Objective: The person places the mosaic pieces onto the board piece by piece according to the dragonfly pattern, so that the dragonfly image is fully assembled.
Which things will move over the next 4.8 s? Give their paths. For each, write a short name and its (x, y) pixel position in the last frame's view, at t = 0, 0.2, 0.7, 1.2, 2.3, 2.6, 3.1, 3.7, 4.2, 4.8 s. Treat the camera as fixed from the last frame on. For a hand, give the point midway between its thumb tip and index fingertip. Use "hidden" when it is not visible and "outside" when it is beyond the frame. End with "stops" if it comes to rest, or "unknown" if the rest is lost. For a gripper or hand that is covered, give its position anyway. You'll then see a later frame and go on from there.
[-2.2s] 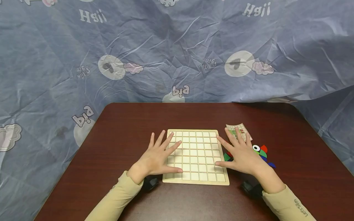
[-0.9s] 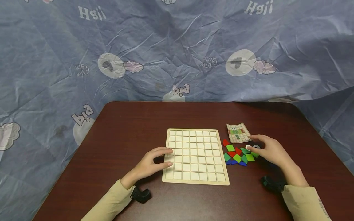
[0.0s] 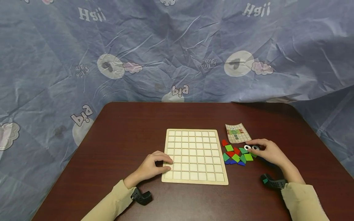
white square eye tile: (247, 147) (248, 147) (247, 147) (241, 140) (203, 132) (193, 131) (186, 135) (186, 138) stops
right hand: (252, 147) (252, 147) (251, 147) (245, 141) (205, 132) (196, 132) (189, 135) (188, 138) stops

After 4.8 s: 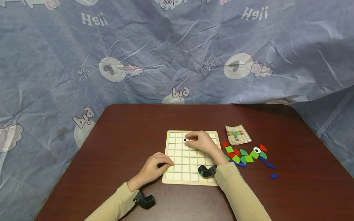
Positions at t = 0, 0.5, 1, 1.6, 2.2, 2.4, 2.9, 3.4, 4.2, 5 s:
white square eye tile: (257, 150) (257, 150) (257, 150) (257, 150) (257, 150) (257, 150) (257, 150) (256, 150) (256, 147) (235, 133)
right hand: (189, 140) (198, 135) (215, 137) (238, 138) (254, 140) (258, 143) (261, 147) (261, 148) (259, 146) (238, 134)

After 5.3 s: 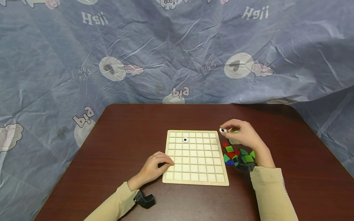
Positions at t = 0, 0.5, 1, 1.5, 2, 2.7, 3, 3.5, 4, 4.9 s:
white square eye tile: (223, 130) (202, 130) (192, 137) (192, 140) stops
right hand: (225, 131) (205, 130) (195, 137) (195, 139) (195, 140) (200, 136) (208, 136) (226, 138) (242, 142) (245, 149)

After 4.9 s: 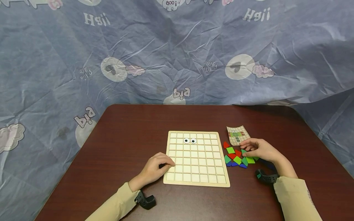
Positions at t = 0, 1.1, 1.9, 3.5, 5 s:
green quarter-circle tile: (244, 152) (240, 138) (206, 134) (187, 148) (187, 147)
right hand: (246, 150) (242, 139) (213, 134) (192, 145) (204, 142)

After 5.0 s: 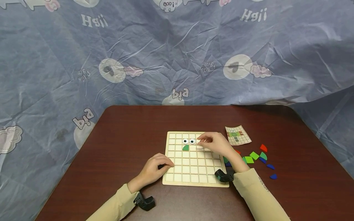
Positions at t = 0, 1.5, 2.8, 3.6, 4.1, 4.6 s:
green quarter-circle tile: (226, 160) (226, 160) (226, 162) (206, 151) (192, 150) (186, 153)
right hand: (202, 142) (229, 158) (228, 160) (210, 150) (196, 148) (190, 150)

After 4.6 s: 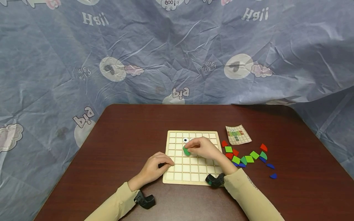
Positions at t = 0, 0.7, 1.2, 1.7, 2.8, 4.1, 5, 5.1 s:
right hand: (190, 149) (189, 152) (189, 153) (189, 154) (210, 148) (245, 158) stops

